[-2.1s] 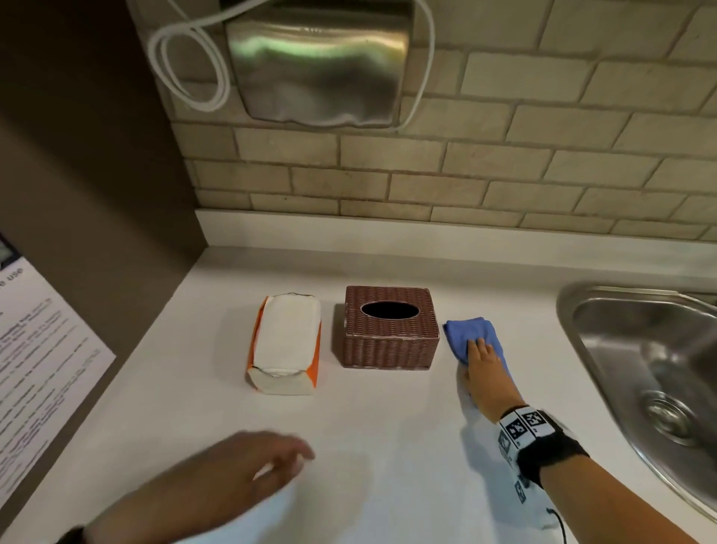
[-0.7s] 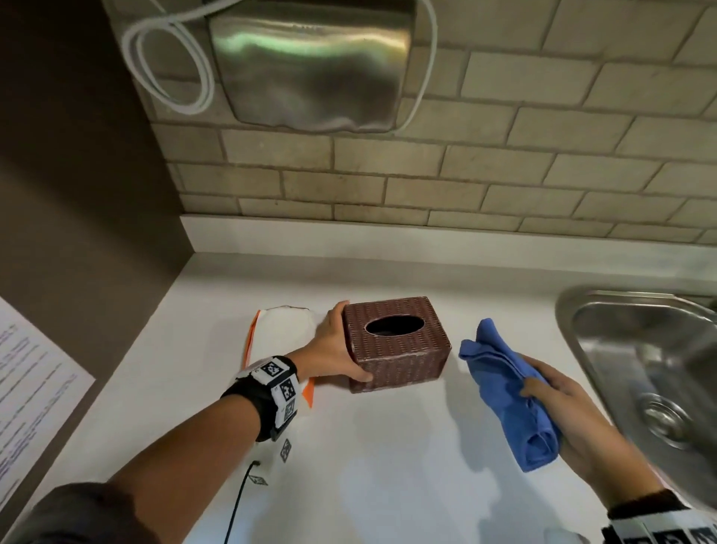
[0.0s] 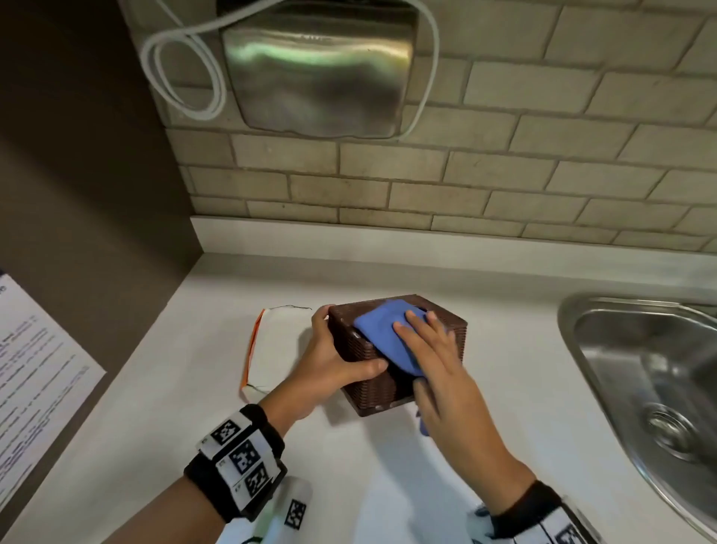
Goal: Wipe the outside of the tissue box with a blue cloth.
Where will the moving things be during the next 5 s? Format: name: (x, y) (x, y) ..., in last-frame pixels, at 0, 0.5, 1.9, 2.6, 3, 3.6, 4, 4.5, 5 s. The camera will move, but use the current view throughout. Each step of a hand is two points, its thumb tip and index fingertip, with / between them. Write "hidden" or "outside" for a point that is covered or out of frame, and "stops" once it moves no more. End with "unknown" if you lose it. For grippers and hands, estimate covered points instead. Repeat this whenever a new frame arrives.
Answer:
brown woven tissue box: (390, 359) (382, 364) (381, 375) (402, 388) (392, 390) (394, 393) (402, 397) (398, 389) (398, 381)
blue cloth: (392, 331) (409, 331) (417, 338) (392, 326) (385, 338) (420, 327) (430, 327) (442, 328) (429, 340)
left hand: (384, 369)/(344, 308) (381, 379)/(333, 301) (385, 405)/(341, 309) (418, 428)/(370, 319) (406, 418)/(356, 317) (399, 429)/(350, 324) (403, 432)/(353, 327) (394, 428)/(345, 322) (415, 426)/(355, 316)
right hand: (420, 376)/(392, 324) (452, 354)/(409, 328) (440, 377)/(401, 340) (422, 355)/(379, 318) (406, 366)/(368, 330) (420, 346)/(405, 320) (428, 350)/(415, 326) (442, 347)/(430, 328) (431, 360)/(417, 343)

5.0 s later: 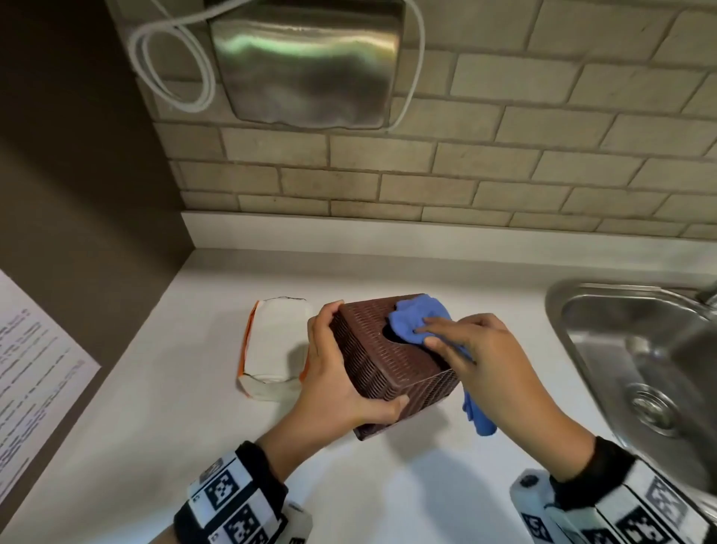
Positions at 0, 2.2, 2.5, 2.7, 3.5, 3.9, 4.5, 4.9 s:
brown woven tissue box: (392, 365) (409, 321) (397, 343) (387, 346) (387, 355) (407, 351) (406, 366) (400, 324)
blue cloth: (421, 322) hidden (414, 334) (415, 321) (480, 362) (491, 357) (465, 354) (453, 336)
left hand: (409, 403)/(349, 300) (363, 317)/(372, 330) (378, 325)/(372, 319) (374, 330)/(358, 320) (343, 354)/(343, 316) (385, 338)/(386, 302) (419, 357)/(405, 332) (407, 354)/(402, 312)

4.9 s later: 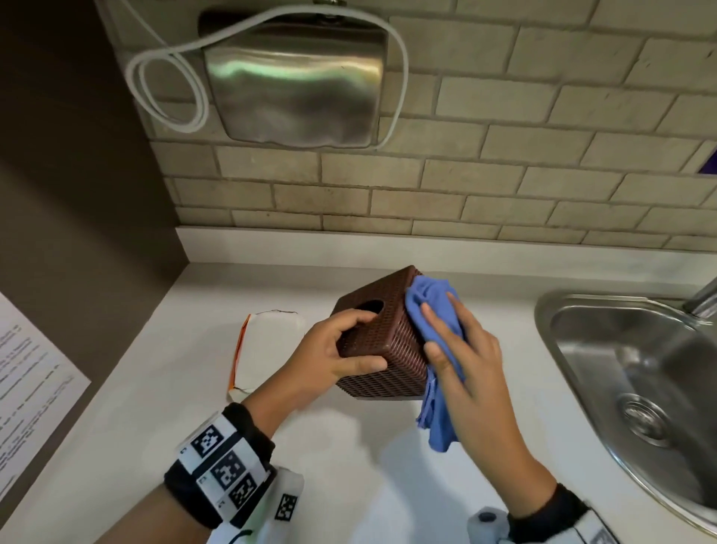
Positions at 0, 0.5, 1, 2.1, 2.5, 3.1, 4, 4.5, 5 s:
brown woven tissue box: (384, 337) (379, 364) (364, 379) (369, 395) (369, 407) (371, 407) (372, 388) (370, 381) (379, 359)
blue cloth: (435, 348) (433, 343) (411, 347) (406, 323) (404, 340) (462, 406) (440, 387) (416, 365) (388, 361)
left hand: (390, 365)/(387, 324) (370, 336)/(387, 311) (372, 332)/(389, 324) (370, 356)/(394, 335) (372, 373)/(395, 347) (387, 320)/(397, 372) (349, 308)/(341, 358) (373, 350)/(357, 353) (351, 321)/(340, 350)
right hand: (431, 345)/(422, 303) (421, 360)/(406, 313) (402, 367)/(385, 316) (401, 345)/(371, 313) (412, 346)/(372, 336) (422, 335)/(401, 334) (423, 352)/(411, 301) (408, 381)/(392, 317) (387, 401)/(357, 343)

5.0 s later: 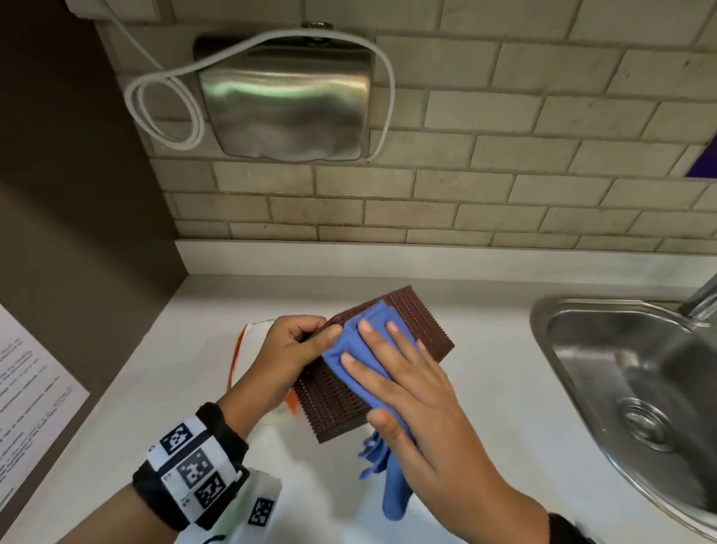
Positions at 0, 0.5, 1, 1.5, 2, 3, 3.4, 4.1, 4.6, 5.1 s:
brown woven tissue box: (367, 365) (360, 360) (356, 356) (342, 359) (362, 388) (380, 364) (383, 364) (377, 387) (374, 375) (373, 382)
blue cloth: (371, 365) (406, 400) (403, 382) (435, 382) (444, 366) (433, 385) (394, 385) (426, 389) (429, 397) (425, 395)
left hand: (339, 327)/(330, 356) (331, 319)/(348, 338) (328, 315)/(345, 333) (325, 325)/(318, 348) (341, 355)/(316, 375) (360, 398)/(373, 364) (393, 360)/(381, 355) (374, 364)/(372, 369) (380, 344)/(385, 345) (374, 337)/(384, 352)
right hand: (370, 404)/(341, 348) (414, 377)/(390, 336) (402, 359)/(377, 326) (444, 317)/(406, 315) (433, 313)/(408, 289) (425, 336)/(415, 297) (381, 403)/(372, 342) (414, 356)/(407, 312) (415, 375)/(413, 324) (421, 347)/(403, 310)

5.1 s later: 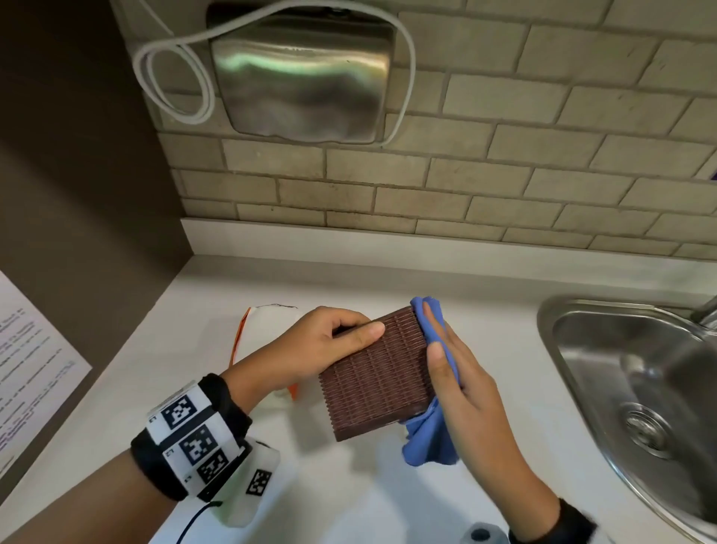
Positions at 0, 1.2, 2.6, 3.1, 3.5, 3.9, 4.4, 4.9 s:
brown woven tissue box: (378, 374) (385, 346) (372, 329) (398, 333) (374, 341) (400, 342) (377, 339) (387, 338)
blue cloth: (432, 390) (466, 375) (420, 333) (393, 341) (439, 337) (374, 355) (442, 379) (470, 385)
flat brown tissue box lid: hidden (401, 363) (433, 330) (418, 325) (386, 332) (416, 333) (392, 329) (399, 326)
left hand: (381, 327)/(390, 343) (321, 289)/(361, 308) (339, 289)/(368, 307) (332, 307)/(362, 316) (322, 315)/(353, 321) (332, 336)/(359, 333) (318, 317)/(346, 320) (321, 319)/(353, 319)
right hand: (430, 340)/(414, 301) (487, 307)/(446, 301) (397, 349)/(403, 299) (350, 341)/(345, 295) (425, 319)/(424, 288) (342, 346)/(331, 310) (430, 316)/(429, 288) (459, 318)/(452, 302)

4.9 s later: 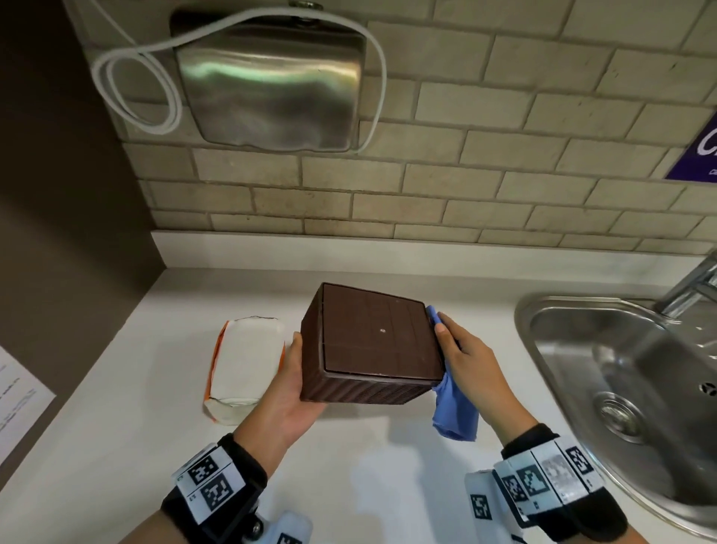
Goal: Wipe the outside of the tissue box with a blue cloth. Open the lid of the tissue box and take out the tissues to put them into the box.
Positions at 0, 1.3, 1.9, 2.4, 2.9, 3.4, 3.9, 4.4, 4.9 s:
brown woven tissue box: (370, 345) (374, 360) (361, 366) (361, 367) (364, 365) (363, 364) (362, 369) (364, 365) (360, 358)
blue cloth: (453, 395) (425, 373) stops
flat brown tissue box lid: (381, 333) (383, 351) (363, 348) (362, 350) (365, 349) (363, 346) (361, 339) (364, 323) (378, 277)
left hand: (302, 331)/(335, 329) (309, 343)/(329, 359) (310, 323)/(329, 336) (315, 350)/(326, 334) (312, 351)/(318, 333) (348, 389)/(320, 328) (335, 385)/(332, 342) (339, 384)/(330, 354) (340, 379)/(313, 337)
right hand: (440, 322)/(433, 307) (411, 338)/(395, 341) (400, 346)/(402, 335) (391, 348)/(396, 342) (396, 343)/(406, 321) (393, 386)/(388, 317) (404, 376)/(385, 322) (409, 336)/(393, 316) (434, 285)/(422, 273)

